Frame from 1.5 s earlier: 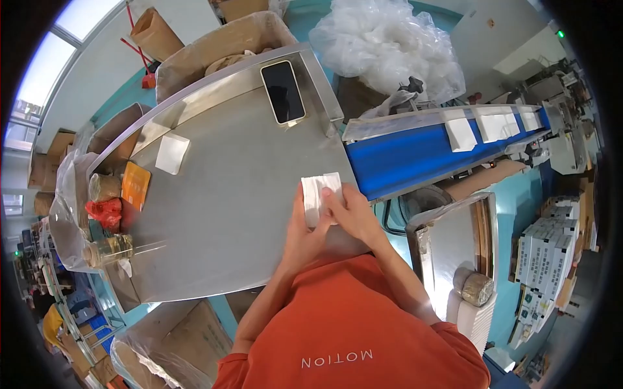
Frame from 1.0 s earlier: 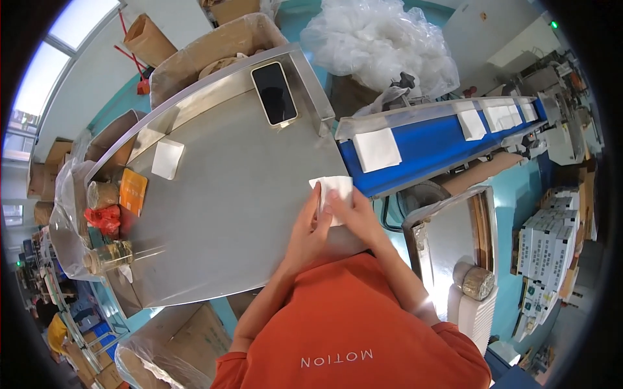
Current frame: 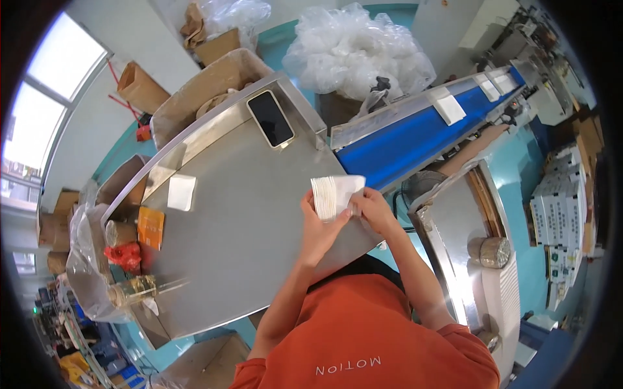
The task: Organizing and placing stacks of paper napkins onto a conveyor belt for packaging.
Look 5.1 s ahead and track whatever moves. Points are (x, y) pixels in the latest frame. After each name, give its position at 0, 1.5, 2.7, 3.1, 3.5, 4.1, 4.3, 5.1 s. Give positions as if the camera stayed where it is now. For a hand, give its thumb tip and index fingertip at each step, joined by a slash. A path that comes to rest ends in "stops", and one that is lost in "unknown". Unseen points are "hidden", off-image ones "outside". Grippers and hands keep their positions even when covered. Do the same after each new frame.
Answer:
long row of white folded napkins: (504, 301) (499, 303) (499, 260) (390, 238) (250, 255) (263, 247) (269, 243) (271, 233)
tape-wrapped cylindrical weight: (491, 252) (480, 247) (471, 272) stops
left hand: (350, 210)/(316, 190) (479, 237)/(481, 226) (478, 231)/(471, 197) (274, 246)/(260, 219) (182, 291)/(175, 298) (183, 281)/(165, 289) (185, 276)/(168, 286) (189, 272)/(172, 282)
right hand: (352, 194)/(349, 199) (509, 344)/(509, 345) (513, 305)/(524, 293) (461, 262)/(479, 212) (316, 197)/(319, 191) (343, 198)/(338, 199) (352, 190)/(347, 192) (347, 200)/(344, 208)

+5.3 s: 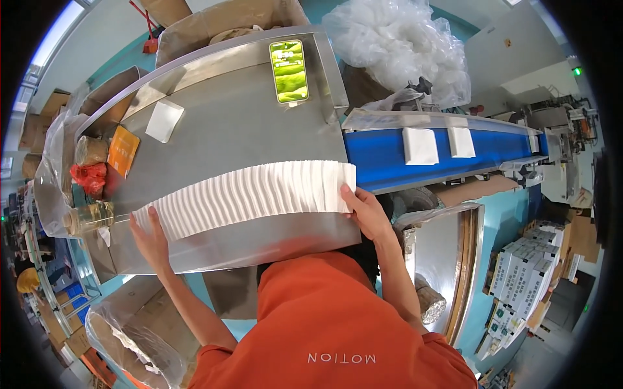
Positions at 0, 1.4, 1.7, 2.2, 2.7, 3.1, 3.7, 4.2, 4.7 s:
long row of white folded napkins: (247, 194) (246, 188) (254, 187) (251, 189) (251, 188) (259, 180) (320, 148) (302, 155) (283, 162)
right hand: (342, 188)/(334, 193) (338, 177)/(336, 177) (359, 185)/(349, 186) (347, 193)/(338, 193) (344, 187)/(338, 188) (323, 180)/(333, 177) (315, 155)/(313, 162) (321, 145)/(320, 145) (306, 157)/(299, 161)

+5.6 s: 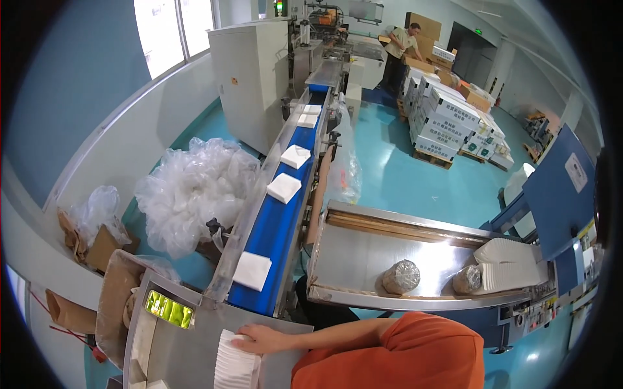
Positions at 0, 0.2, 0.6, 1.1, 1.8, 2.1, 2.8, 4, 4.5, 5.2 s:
long row of white folded napkins: (237, 365) (238, 365) (242, 367) (244, 377) (243, 377) (242, 374) (240, 379) (245, 374) stops
right hand: (236, 340)/(243, 330) (246, 338)/(251, 342) (258, 326)/(263, 329) (271, 314)/(272, 315) (268, 314)/(264, 312) (265, 321)/(268, 312) (250, 330)/(253, 325) (273, 327)/(274, 330) (262, 333)/(269, 331) (273, 321)/(273, 322)

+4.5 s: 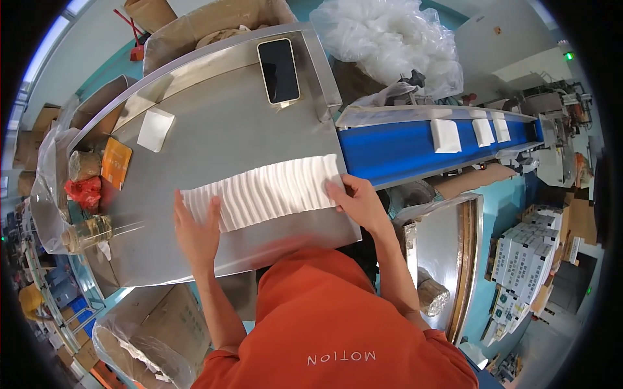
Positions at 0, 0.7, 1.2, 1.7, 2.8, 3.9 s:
long row of white folded napkins: (263, 192) (263, 194) (265, 196) (270, 195) (280, 196) (288, 194)
left hand: (215, 199)/(175, 191) (219, 201)/(177, 192) (228, 207)/(185, 195) (237, 206)/(188, 196) (251, 208)/(205, 192) (278, 211)/(228, 185)
right hand: (329, 188)/(331, 192) (345, 190)/(338, 187) (344, 188)/(338, 186) (349, 181)/(343, 181) (332, 179)/(332, 177) (333, 180)/(333, 177)

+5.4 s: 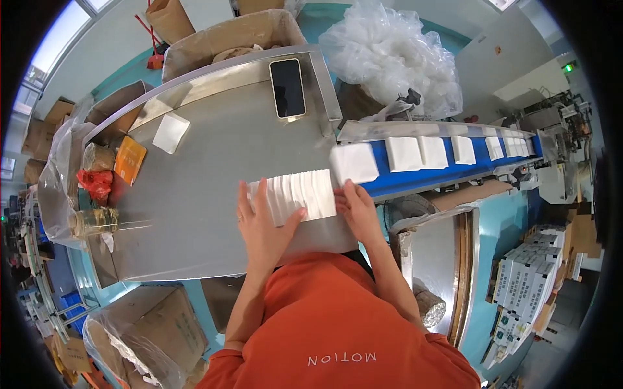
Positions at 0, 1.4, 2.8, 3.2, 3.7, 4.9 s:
long row of white folded napkins: (292, 196) (291, 196) (291, 193) (310, 186) (296, 192) (300, 192)
left hand: (302, 213)/(262, 180) (310, 210)/(285, 178) (306, 205)/(262, 176) (318, 207)/(290, 176) (303, 205)/(276, 175) (309, 208)/(299, 186)
right hand: (348, 183)/(338, 186) (322, 193)/(314, 199) (322, 187)/(320, 191) (320, 186)/(319, 188) (310, 197)/(306, 199) (341, 189)/(329, 196)

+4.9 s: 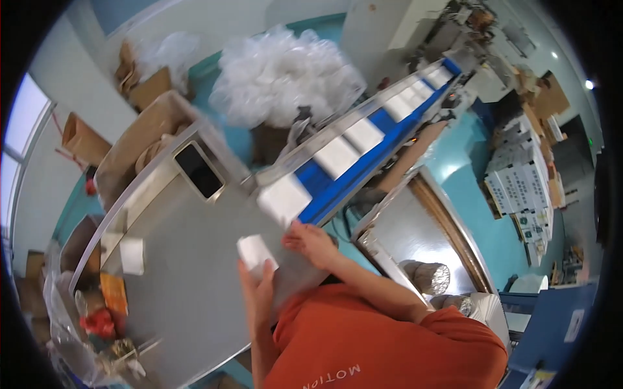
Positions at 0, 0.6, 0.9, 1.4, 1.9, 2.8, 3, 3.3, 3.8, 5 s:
long row of white folded napkins: (481, 337) (481, 337) (481, 337) (481, 337) (481, 337) (481, 337) (481, 337) (481, 337) (481, 337) (463, 321)
tape-wrapped cylindrical weight: (429, 277) (429, 277) (429, 277) (460, 268) hidden hidden hidden hidden (484, 293) (484, 293)
left hand: (270, 264)/(253, 250) (265, 258)/(245, 245) (402, 284)/(416, 259) (451, 275)/(456, 245) (438, 301)/(446, 286) outside outside (304, 378)/(295, 370) (383, 334)/(393, 323) (442, 294)/(434, 275)
right hand: (289, 231)/(285, 241) (307, 252)/(307, 250) (471, 293)/(480, 291) (470, 280)/(469, 283) (447, 356)/(445, 354) outside outside unknown

